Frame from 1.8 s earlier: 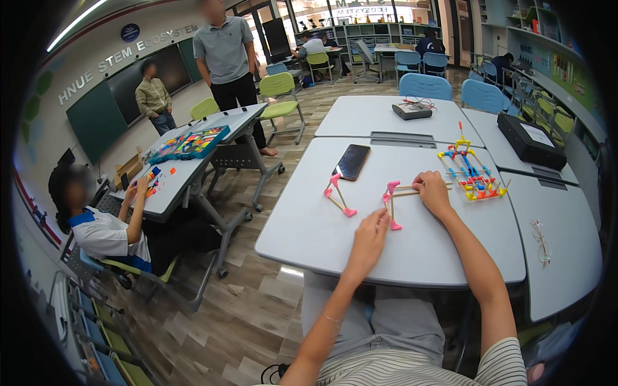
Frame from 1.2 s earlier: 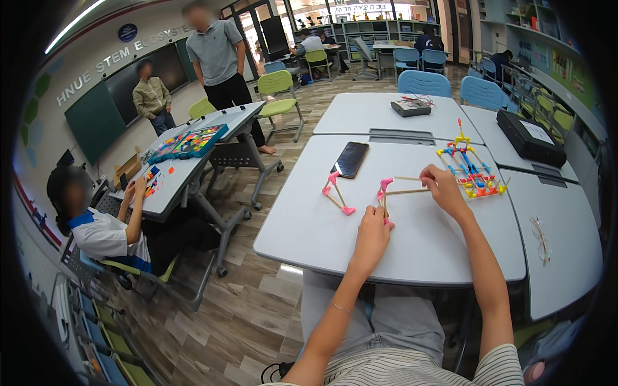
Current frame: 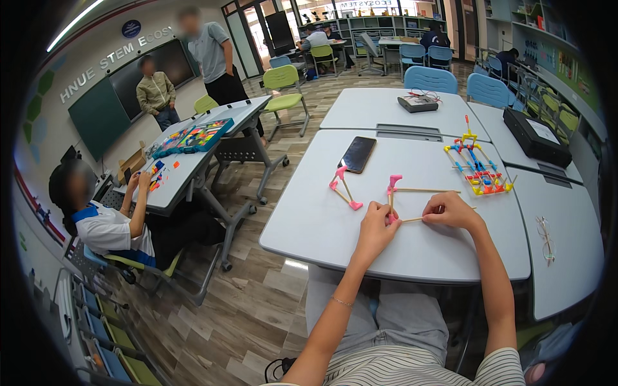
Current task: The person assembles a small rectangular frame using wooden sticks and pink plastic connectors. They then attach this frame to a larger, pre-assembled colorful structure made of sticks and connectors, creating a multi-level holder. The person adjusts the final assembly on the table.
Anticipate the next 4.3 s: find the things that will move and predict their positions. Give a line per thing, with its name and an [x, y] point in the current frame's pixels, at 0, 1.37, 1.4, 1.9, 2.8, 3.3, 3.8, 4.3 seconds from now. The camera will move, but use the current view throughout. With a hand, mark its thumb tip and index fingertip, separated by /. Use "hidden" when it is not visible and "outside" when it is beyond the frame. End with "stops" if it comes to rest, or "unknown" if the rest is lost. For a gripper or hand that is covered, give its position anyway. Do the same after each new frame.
stick triangle with pink connectors and a long stick: [392, 196] [391, 188] [388, 186] [390, 193] [353, 205] [354, 206] [355, 205] [349, 206]
stick triangle with pink connectors: [344, 188] [344, 188] [344, 188] [337, 187] [443, 186] [446, 198] [443, 205] [446, 205]
long wooden stick: [433, 216] [440, 217] [435, 215] [430, 216] [400, 227] [400, 229] [417, 226] [404, 227]
left hand: [398, 222]/[393, 219] [399, 220]/[395, 208] [398, 219]/[394, 207] [399, 219]/[392, 219] [359, 223]/[357, 222] [353, 218]/[345, 215] [426, 200]/[425, 193] [426, 194]/[424, 192]
right hand: [426, 220]/[427, 218] [377, 214]/[379, 203] [362, 209]/[364, 195] [348, 185]/[347, 174] [441, 165]/[443, 165] [443, 184]/[442, 182] [438, 198]/[439, 184] [437, 196]/[438, 192]

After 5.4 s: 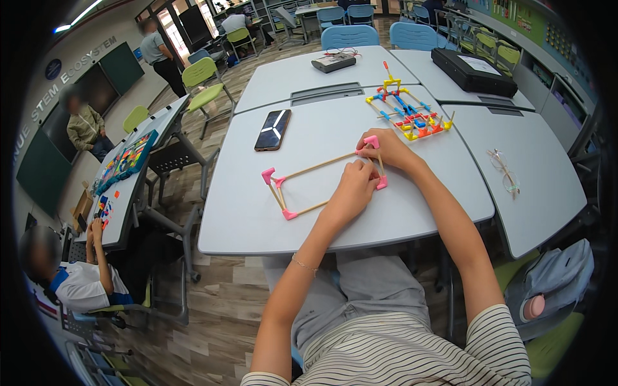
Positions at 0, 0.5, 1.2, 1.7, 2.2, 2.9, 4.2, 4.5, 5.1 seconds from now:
stick triangle with pink connectors and a long stick: [279, 192] [274, 196] [270, 182] [273, 190] [281, 186] [277, 183] [279, 190] stops
long wooden stick: [323, 204] [324, 203] [321, 198] [324, 201] [338, 195] [334, 197] [338, 202] stops
left hand: [374, 178]/[372, 173] [370, 181]/[369, 177] [366, 188]/[365, 185] [362, 186]/[361, 177] [244, 168]/[252, 163] [266, 161]/[284, 159] [252, 164]/[285, 163] [259, 166]/[281, 161] [263, 164]/[285, 165]
right hand: [360, 154]/[361, 148] [382, 182]/[377, 170] [376, 183]/[377, 174] [380, 185]/[380, 175] [393, 122]/[377, 125] [371, 127]/[357, 130] [373, 124]/[359, 125] [406, 113]/[408, 99] [406, 124]/[415, 110]

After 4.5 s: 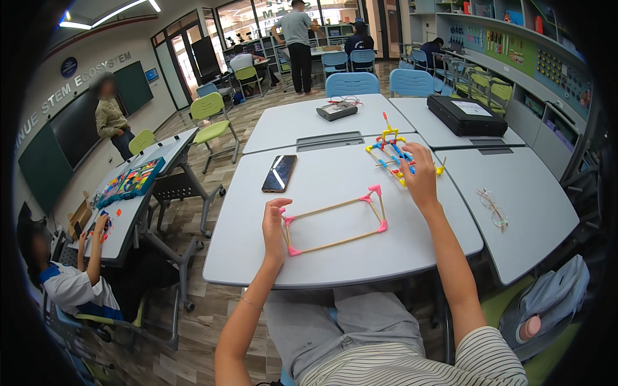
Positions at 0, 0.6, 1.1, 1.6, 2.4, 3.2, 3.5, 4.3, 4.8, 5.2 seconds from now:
stick triangle with pink connectors and a long stick: [286, 230] [289, 229] [289, 229] [290, 230] [297, 229] [304, 231] [304, 231] [301, 221] stops
long wooden stick: [339, 242] [340, 243] [340, 242] [340, 242] [347, 240] [342, 244] [341, 245] [357, 241] stops
multicolored stick and connector structure: [399, 157] [400, 156] [401, 156] [404, 156] [395, 145] [337, 186] [336, 191] [345, 204] [344, 207] [342, 208]
left hand: [269, 205]/[288, 202] [273, 204]/[292, 206] [273, 204]/[294, 209] [274, 204]/[292, 211] [285, 203]/[300, 210] [301, 210]/[296, 201] [291, 211]/[296, 204] [319, 230]/[313, 227] [316, 231]/[310, 223] [312, 233]/[308, 224]
right hand: [402, 161]/[405, 148] [403, 171]/[411, 158] [403, 170]/[408, 166] [414, 159]/[418, 157] [426, 156]/[432, 152] [356, 239]/[374, 223] [342, 249]/[358, 237] [332, 273]/[350, 264] [336, 283]/[348, 267] [409, 201]/[415, 187]

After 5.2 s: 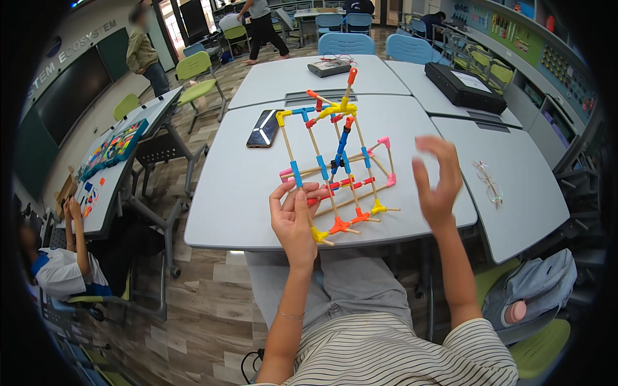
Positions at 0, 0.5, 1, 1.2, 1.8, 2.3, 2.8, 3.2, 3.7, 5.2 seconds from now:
stick triangle with pink connectors and a long stick: [288, 178] [276, 187] [280, 188] [280, 188] [280, 187] [280, 187] [277, 188] [284, 185] [282, 189] [287, 194]
long wooden stick: [349, 202] [347, 207] [349, 207] [350, 207] [350, 207] [350, 207] [349, 208] [345, 206] [341, 208] [332, 212]
left hand: [300, 191]/[296, 181] [300, 193]/[296, 186] [297, 196]/[294, 190] [297, 197]/[295, 190] [298, 198]/[296, 193] [298, 197]/[297, 193] [300, 197]/[298, 191] [303, 195]/[303, 185] [306, 190]/[315, 180] [282, 174]/[279, 160]
right hand: [407, 163]/[414, 148] [383, 145]/[376, 146] [386, 143]/[378, 145] [387, 143]/[379, 144] [387, 143]/[378, 145] [387, 144]/[379, 146] [385, 145]/[376, 147] [387, 148]/[380, 148] [383, 149]/[378, 148] [321, 174]/[319, 169]

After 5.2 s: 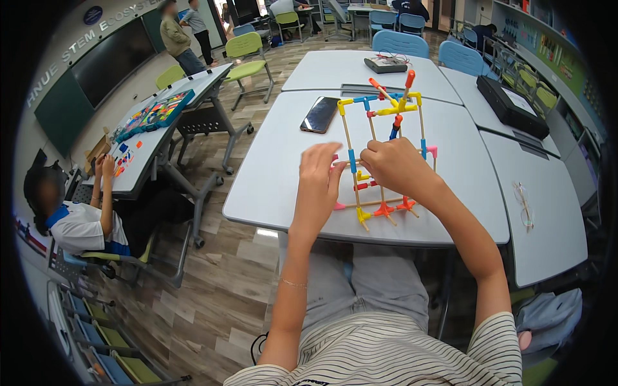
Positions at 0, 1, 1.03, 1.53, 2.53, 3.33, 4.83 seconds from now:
stick triangle with pink connectors and a long stick: [336, 183] [348, 175] [348, 173] [346, 182] [342, 198] [348, 182] [351, 160]
long wooden stick: [380, 203] [380, 203] [380, 203] [380, 203] [386, 204] [392, 201] [394, 186]
multicolored stick and connector structure: [384, 157] [397, 155] [395, 154] [382, 152] [395, 151] [398, 147] [401, 138]
left hand: [339, 162]/[338, 147] [353, 167]/[352, 160] [353, 167]/[352, 159] [343, 166]/[342, 160] [343, 127]/[350, 122] [337, 139]/[352, 135] [341, 127]/[358, 138]
right hand: [375, 169]/[373, 163] [375, 164]/[379, 164] [375, 164]/[379, 164] [380, 168]/[375, 156] [431, 122]/[412, 122] [434, 131]/[412, 131] [441, 132]/[424, 130]

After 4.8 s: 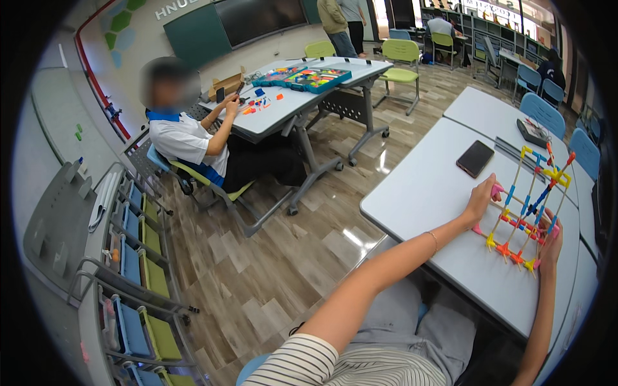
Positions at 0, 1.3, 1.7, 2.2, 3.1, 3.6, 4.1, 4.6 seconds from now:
left hand: [491, 172]/[498, 190] [481, 173]/[475, 156] [483, 175]/[476, 157] [484, 169]/[479, 158] [496, 178]/[494, 180] [498, 178]/[496, 181] unknown
right hand: [558, 218]/[546, 210] [561, 212]/[553, 211] [553, 215]/[547, 216] [566, 219]/[561, 215] [556, 216]/[550, 213] stops

